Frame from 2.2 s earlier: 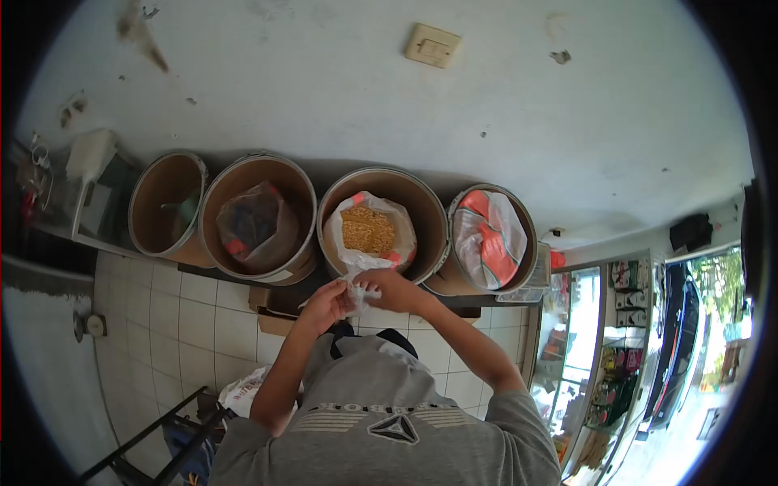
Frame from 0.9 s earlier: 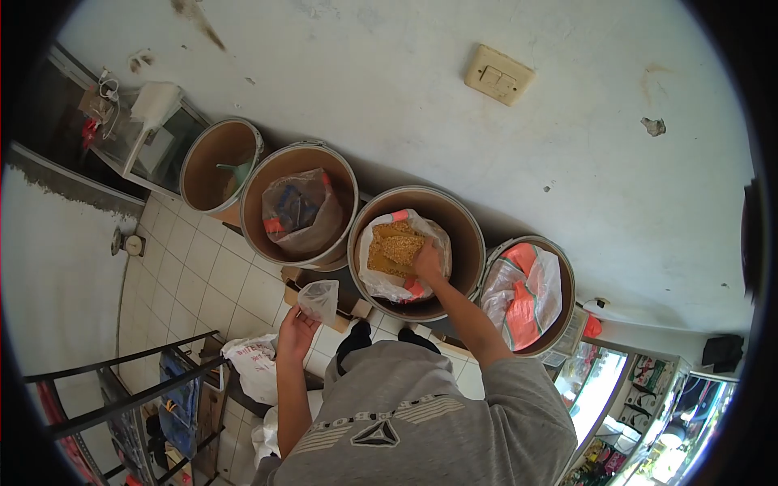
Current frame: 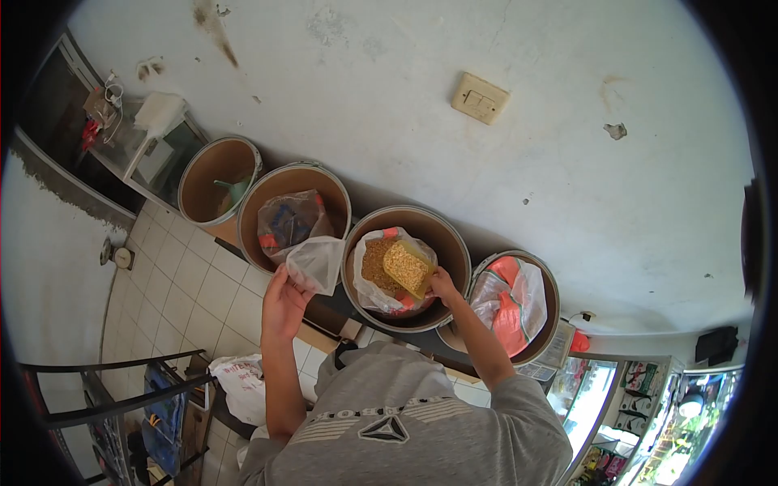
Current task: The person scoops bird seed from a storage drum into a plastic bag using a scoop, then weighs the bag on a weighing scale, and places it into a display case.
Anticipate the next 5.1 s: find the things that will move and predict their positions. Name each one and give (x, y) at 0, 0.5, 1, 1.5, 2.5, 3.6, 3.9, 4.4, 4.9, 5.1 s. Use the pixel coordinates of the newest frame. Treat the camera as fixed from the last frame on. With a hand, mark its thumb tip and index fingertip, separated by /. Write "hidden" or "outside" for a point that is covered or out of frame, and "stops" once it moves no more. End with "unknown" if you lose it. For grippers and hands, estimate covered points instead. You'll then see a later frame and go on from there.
clear plastic bag: (315, 264) (377, 247) (434, 255) (434, 273) (438, 281) (402, 262) (394, 256) (356, 257) (355, 253) (355, 249)
yellow plastic scoop: (408, 267) (420, 266) (464, 287) (475, 288) (463, 289) (427, 261) (422, 255) (418, 266) (396, 272) (394, 272)
left hand: (281, 267)/(293, 262) (335, 239)/(350, 234) (412, 240)/(416, 241) (430, 259)/(433, 261) (445, 278)/(449, 263) (402, 260)/(404, 245) (389, 253)/(390, 238) (343, 253)/(340, 239) stops
right hand: (426, 277)/(426, 272) (439, 278)/(440, 274) (478, 303)/(481, 297) (494, 304)/(497, 296) (488, 292)/(496, 282) (440, 251)/(447, 231) (434, 245)/(442, 227) (432, 257)/(440, 246) (411, 271)/(418, 261) (409, 269)/(411, 257)

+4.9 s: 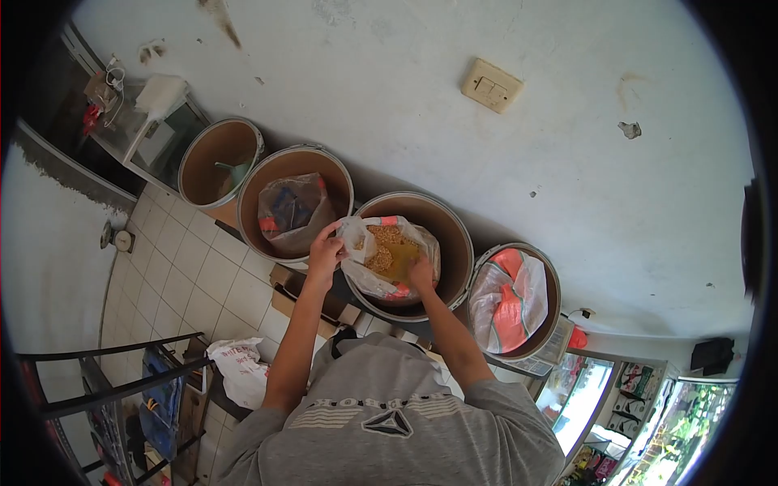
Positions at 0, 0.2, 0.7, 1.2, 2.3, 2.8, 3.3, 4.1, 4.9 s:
clear plastic bag: (356, 239) (357, 236) (359, 234) (381, 245) (362, 249) (363, 251) (377, 249) stops
yellow plastic scoop: (397, 259) (396, 259) (412, 253) (434, 244) (408, 269) (410, 271) (423, 261) (391, 264) (391, 262)
left hand: (341, 241)/(340, 224) (343, 236)/(342, 220) (346, 234)/(346, 216) (375, 242)/(376, 226) (356, 251)/(356, 233) (353, 252)/(354, 235) (370, 250)/(371, 232) (376, 250)/(378, 232) (364, 254)/(367, 236)
right hand: (413, 258)/(420, 249) (411, 256)/(413, 244) (434, 256)/(432, 251) (465, 237)/(458, 229) (429, 252)/(443, 245) (439, 269)/(439, 270) (455, 262)/(450, 257) (445, 243)/(449, 230) (427, 246)/(440, 233)

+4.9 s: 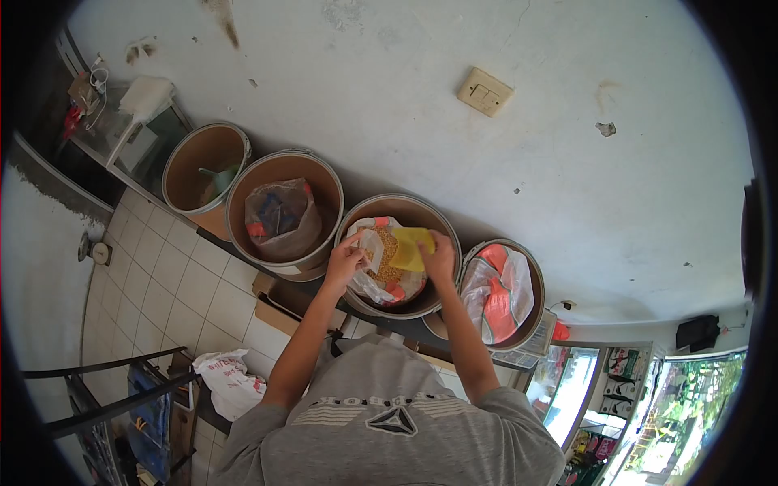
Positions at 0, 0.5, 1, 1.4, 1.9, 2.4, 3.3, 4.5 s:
clear plastic bag: (371, 249) (366, 252) (363, 253) (372, 256) (362, 261) (367, 258) (378, 232) (409, 255)
yellow plastic scoop: (410, 248) (380, 287) (380, 287) (380, 287) (380, 287) (380, 287) (380, 287) hidden
left hand: (362, 252)/(363, 235) (363, 258)/(363, 240) (354, 253)/(354, 242) (354, 251)/(354, 245) (348, 251)/(355, 240) (339, 240)/(345, 231) (344, 228)/(357, 203) (407, 297)/(420, 283)
right hand: (421, 244)/(431, 231) (367, 253)/(368, 253) (370, 251)/(370, 250) (378, 251)/(381, 246) (377, 254)/(389, 247) (394, 259)/(395, 250) (407, 221)/(403, 221) (418, 175)/(416, 187)

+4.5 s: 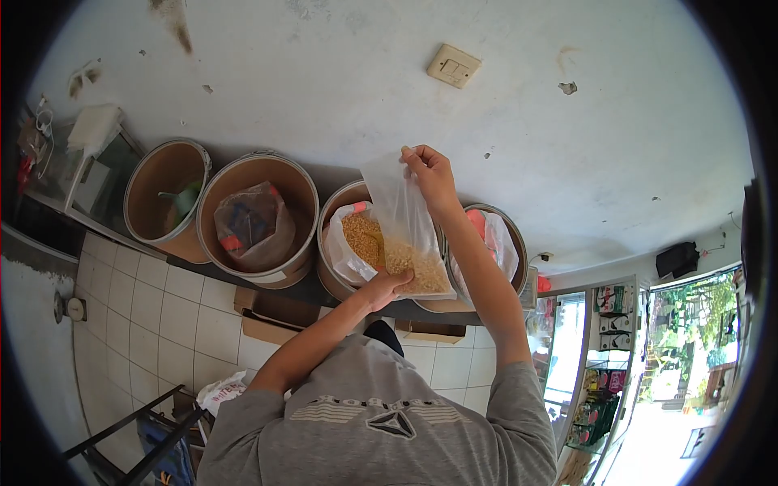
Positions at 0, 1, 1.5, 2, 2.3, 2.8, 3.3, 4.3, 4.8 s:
clear plastic bag: (406, 231) (399, 238) (403, 249) (399, 262) (401, 265) (409, 248) (460, 207) (556, 312) (559, 368)
left hand: (411, 273)/(417, 258) (403, 266)/(411, 259) (406, 270)/(415, 269) (401, 275)/(411, 276) (403, 276)/(413, 277) (411, 272)/(415, 269) (429, 263)/(434, 232) (543, 307)/(545, 297) (573, 351)/(571, 351)
right hand: (405, 151)/(404, 163) (406, 164)/(404, 177) (397, 182)/(398, 194) (384, 208)/(389, 212) (384, 218)/(387, 219) (413, 195)/(415, 203) (525, 189)/(514, 193) (601, 310)/(593, 311) (576, 378)/(577, 382)

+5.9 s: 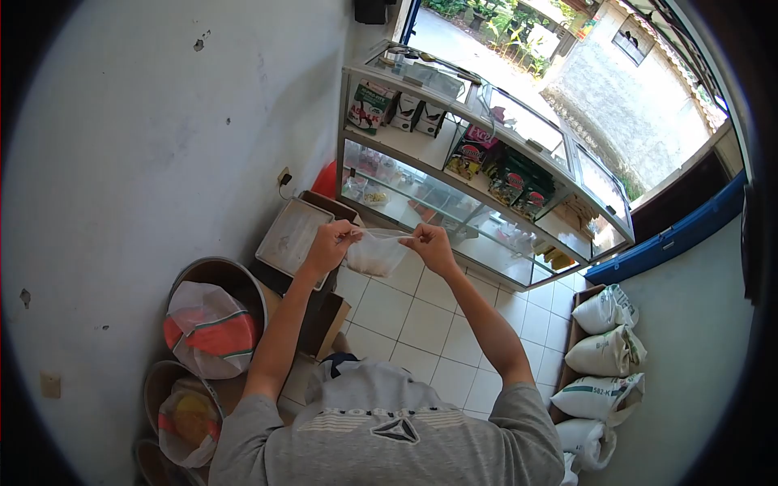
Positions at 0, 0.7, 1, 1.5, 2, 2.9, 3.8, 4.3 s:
clear plastic bag: (376, 252) (311, 217) (295, 215) (291, 227) stops
left hand: (362, 235)/(356, 236) (290, 208)/(286, 211) (278, 214)/(276, 216) (277, 230)/(272, 231) (278, 228)/(267, 223) (279, 234)/(281, 228) stops
right hand: (403, 243)/(407, 242) (325, 195)/(326, 195) (302, 193)/(305, 192) (297, 207)/(296, 205) (298, 205)/(293, 202) (298, 216)/(302, 214) (297, 210)/(291, 211) (296, 210)/(285, 209)

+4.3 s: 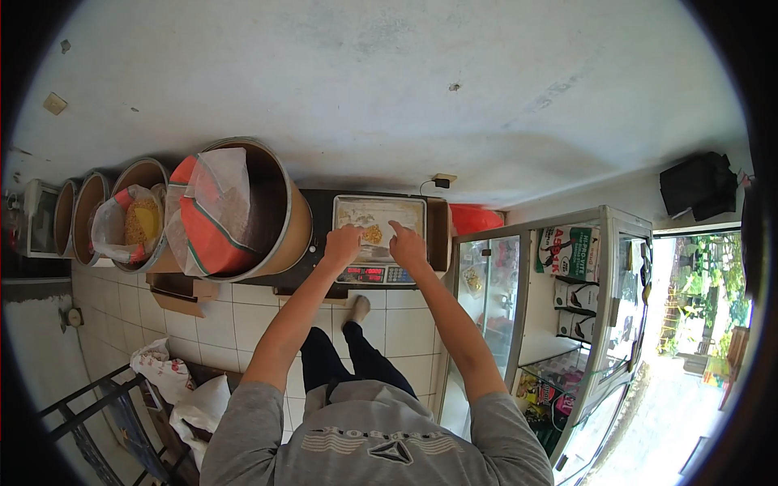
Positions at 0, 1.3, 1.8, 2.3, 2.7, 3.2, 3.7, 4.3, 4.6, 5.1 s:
clear plastic bag: (374, 231) (332, 247) stops
yellow plastic scoop: (145, 220) (145, 220) (145, 220) (143, 217) (141, 213) (160, 225) (154, 219) (137, 221) (155, 251) (261, 300)
left hand: (358, 236)/(363, 233) (181, 341)/(183, 332) (144, 326)/(145, 319) (118, 263)/(121, 270) (114, 251)/(116, 266) (116, 257)/(119, 268) (117, 258)/(121, 269) (125, 280)/(129, 290) (140, 308)/(145, 318) (193, 328)/(196, 332)
right hand: (396, 239)/(392, 223) (190, 340)/(203, 340) (141, 295)/(153, 296) (132, 228)/(133, 205) (135, 208)/(136, 192) (155, 218)/(155, 210) (150, 215)/(151, 210) (131, 232)/(132, 222) (149, 270)/(149, 256) (257, 331)/(259, 311)

